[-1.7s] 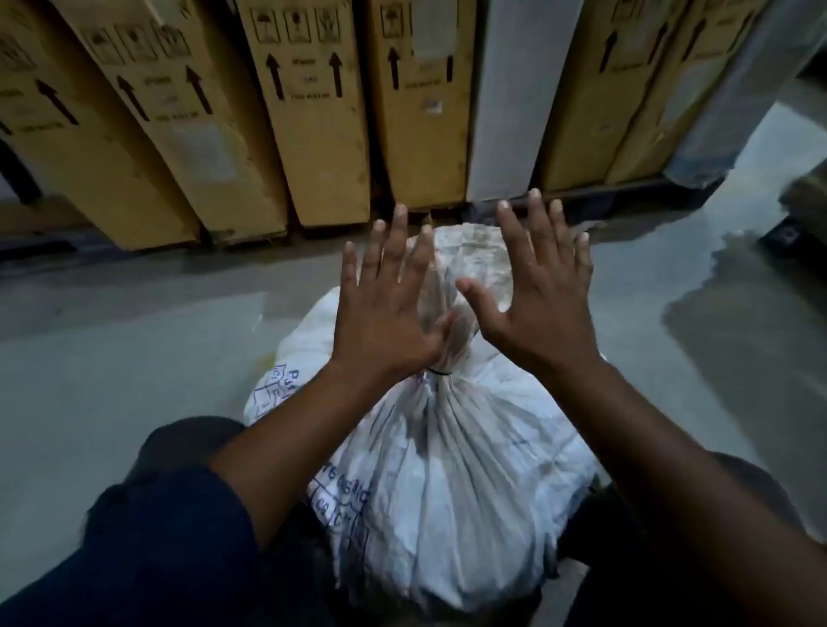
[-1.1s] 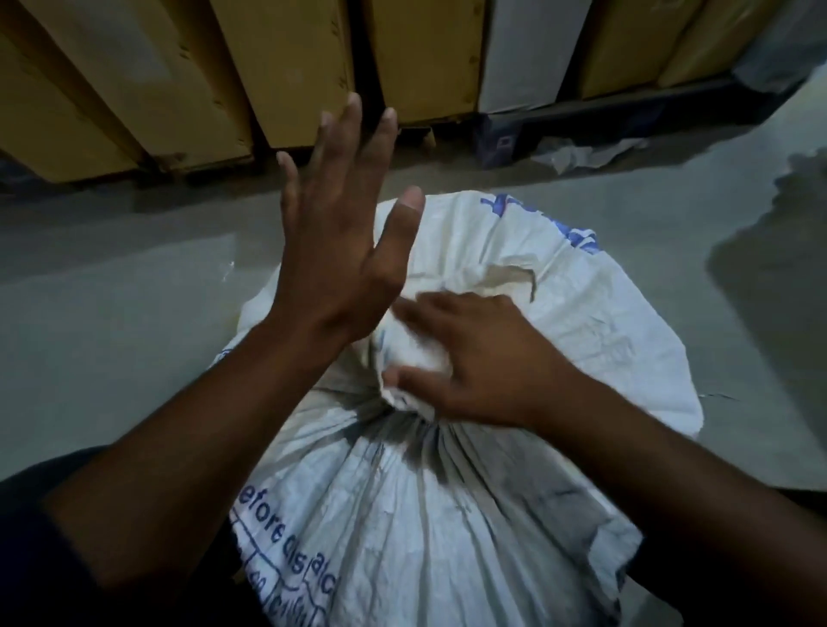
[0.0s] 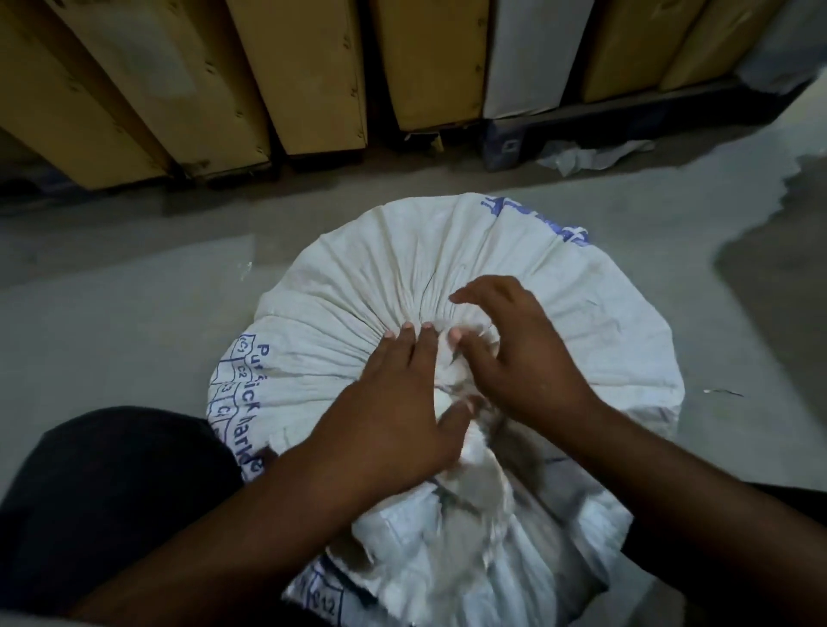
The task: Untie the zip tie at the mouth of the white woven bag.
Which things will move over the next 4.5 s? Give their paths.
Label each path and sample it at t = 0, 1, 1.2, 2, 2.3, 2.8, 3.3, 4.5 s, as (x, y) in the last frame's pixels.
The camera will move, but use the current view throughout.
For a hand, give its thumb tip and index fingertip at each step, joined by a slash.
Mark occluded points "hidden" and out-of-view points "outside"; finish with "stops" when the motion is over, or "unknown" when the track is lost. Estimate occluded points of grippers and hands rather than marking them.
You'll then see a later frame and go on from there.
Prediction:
left hand: (475, 395)/(431, 318) (420, 388)/(424, 376) (427, 379)/(427, 374) (435, 374)/(438, 370) (435, 375)/(434, 367) (432, 372)/(435, 366) stops
right hand: (457, 330)/(452, 302) (448, 426)/(455, 438) (461, 367)/(456, 367) (450, 375)/(450, 374) (457, 376)/(451, 373) (457, 374)/(451, 375) (454, 373)/(447, 372) (442, 378)/(439, 362)

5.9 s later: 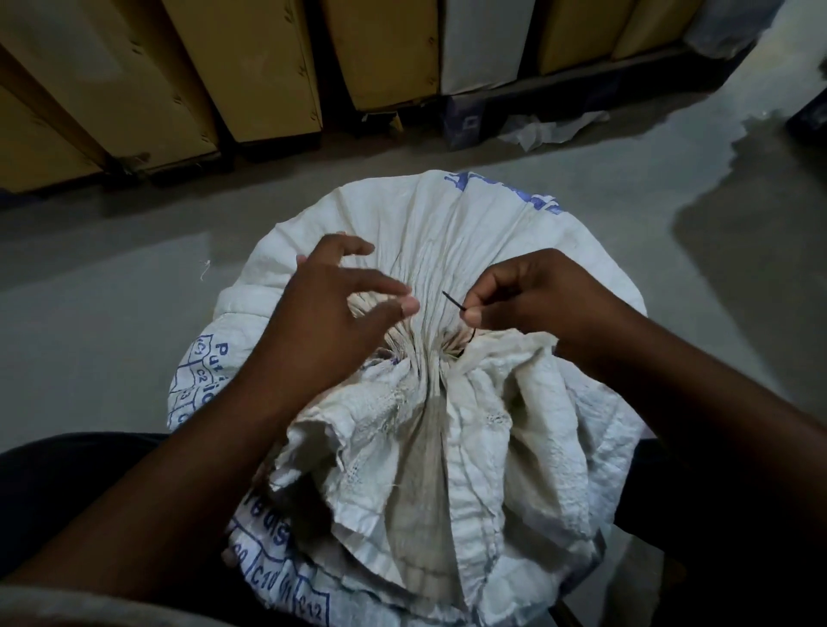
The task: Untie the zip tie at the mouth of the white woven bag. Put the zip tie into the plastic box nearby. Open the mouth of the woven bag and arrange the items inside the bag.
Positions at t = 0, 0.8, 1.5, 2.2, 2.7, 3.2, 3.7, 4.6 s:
black zip tie: (463, 309) (481, 136) hidden outside hidden hidden hidden hidden
left hand: (418, 301)/(407, 292) (517, 166)/(509, 166) unknown
right hand: (468, 322)/(471, 322) (505, 252)/(500, 249) unknown

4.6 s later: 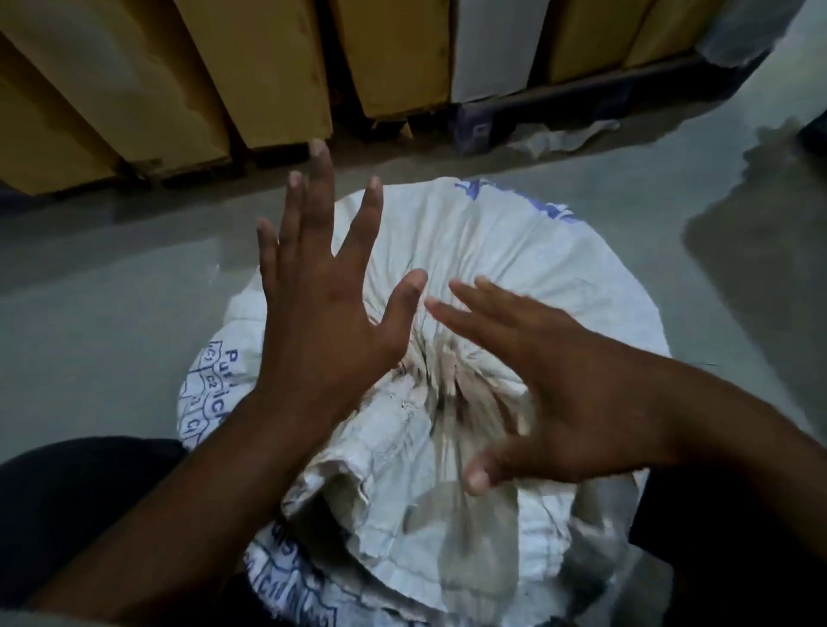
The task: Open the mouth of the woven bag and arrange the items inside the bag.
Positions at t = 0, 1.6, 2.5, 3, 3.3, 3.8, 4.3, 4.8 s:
white woven bag: (424, 401) (422, 434) (423, 417) (432, 418) (427, 422) (428, 411) (430, 412) (462, 410)
left hand: (416, 273)/(373, 181) (342, 282)/(378, 320) (407, 324)/(415, 302) (433, 376)/(404, 287) (431, 330)/(445, 312) (438, 408)/(405, 296) (413, 359)/(416, 351) (342, 381)/(278, 272)
right hand: (464, 481)/(436, 286) (517, 289)/(540, 293) (433, 341)/(435, 374) (451, 417)/(453, 280) (462, 327)/(438, 324) (427, 417)/(429, 312) (464, 373)/(438, 367) (523, 357)/(542, 265)

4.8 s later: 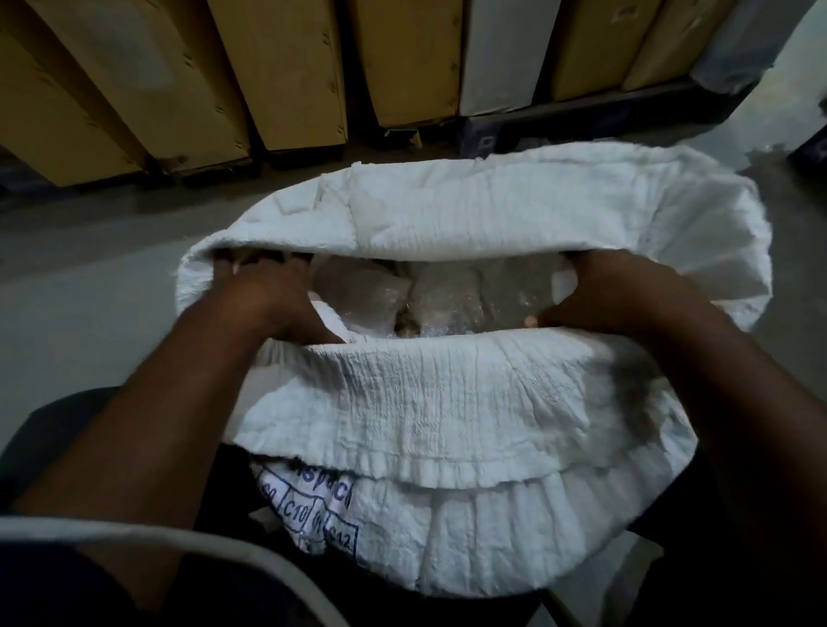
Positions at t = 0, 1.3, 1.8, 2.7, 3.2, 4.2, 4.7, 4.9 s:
white woven bag: (465, 375) (447, 365) (452, 358) (451, 370) (452, 377) (452, 369) (452, 357) (449, 358)
left hand: (357, 344)/(301, 247) (380, 324)/(350, 218) (394, 265)/(353, 180) (386, 266)/(318, 187) (406, 276)/(367, 219) (427, 332)/(404, 206) (437, 275)/(438, 225) (408, 280)/(397, 198)
right hand: (522, 327)/(541, 249) (497, 297)/(536, 197) (429, 452)/(367, 404) (487, 403)/(506, 393) (467, 317)/(455, 269) (478, 271)/(493, 199) (480, 277)/(476, 265) (498, 257)/(513, 183)

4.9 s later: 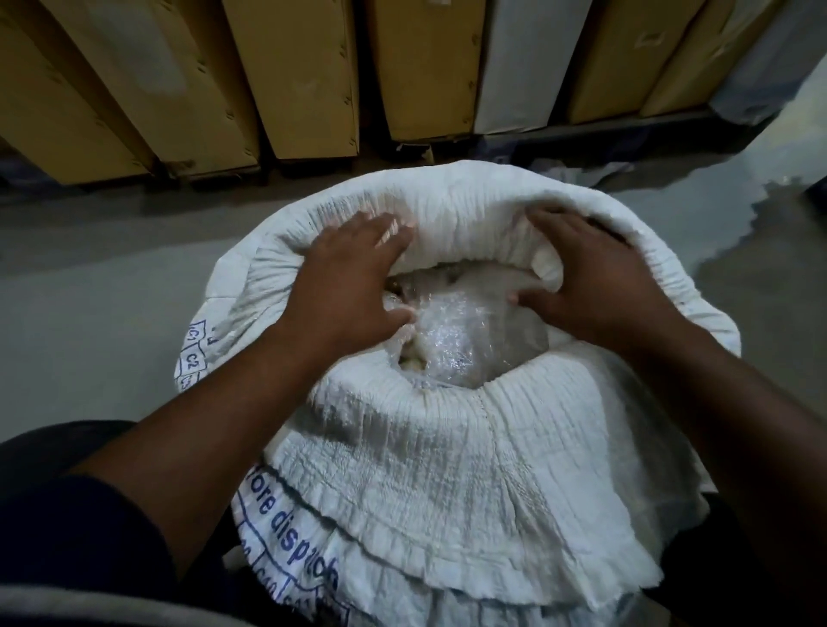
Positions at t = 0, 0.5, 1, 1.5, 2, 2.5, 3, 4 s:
white woven bag: (455, 398) (453, 394) (460, 402) (477, 452) (491, 488) (482, 449) (472, 416) (462, 410)
left hand: (416, 311)/(409, 223) (343, 295)/(335, 250) (321, 265)/(313, 268) (403, 522)/(445, 357) outside/(367, 448) (465, 366)/(429, 261) (386, 311)/(320, 237) (401, 349)/(318, 262)
right hand: (513, 293)/(533, 215) (560, 297)/(543, 271) (572, 247)/(564, 264) (524, 520)/(507, 457) (505, 509)/(474, 440) (480, 344)/(497, 260) (523, 321)/(561, 229) (490, 330)/(526, 251)

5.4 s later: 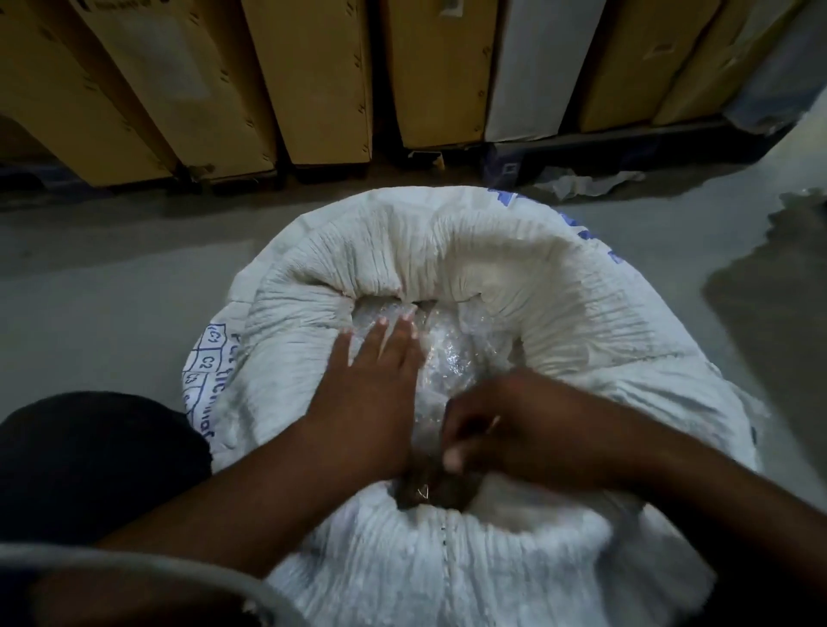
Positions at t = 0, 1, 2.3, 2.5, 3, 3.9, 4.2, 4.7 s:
white woven bag: (465, 414) (448, 562) (448, 387) (450, 394) (446, 433) (447, 402) (448, 402) (449, 411)
left hand: (414, 431)/(412, 320) (380, 584)/(387, 423) (355, 313)/(329, 236) (362, 305)/(342, 242) (362, 521)/(370, 391) (429, 317)/(398, 220) (448, 341)/(444, 265) (425, 324)/(381, 216)
right hand: (448, 497)/(449, 478) (506, 599)/(519, 447) (534, 312)/(531, 253) (508, 279)/(517, 246) (478, 546)/(457, 367) (476, 305)/(523, 208) (465, 329)/(483, 271) (470, 333)/(511, 234)

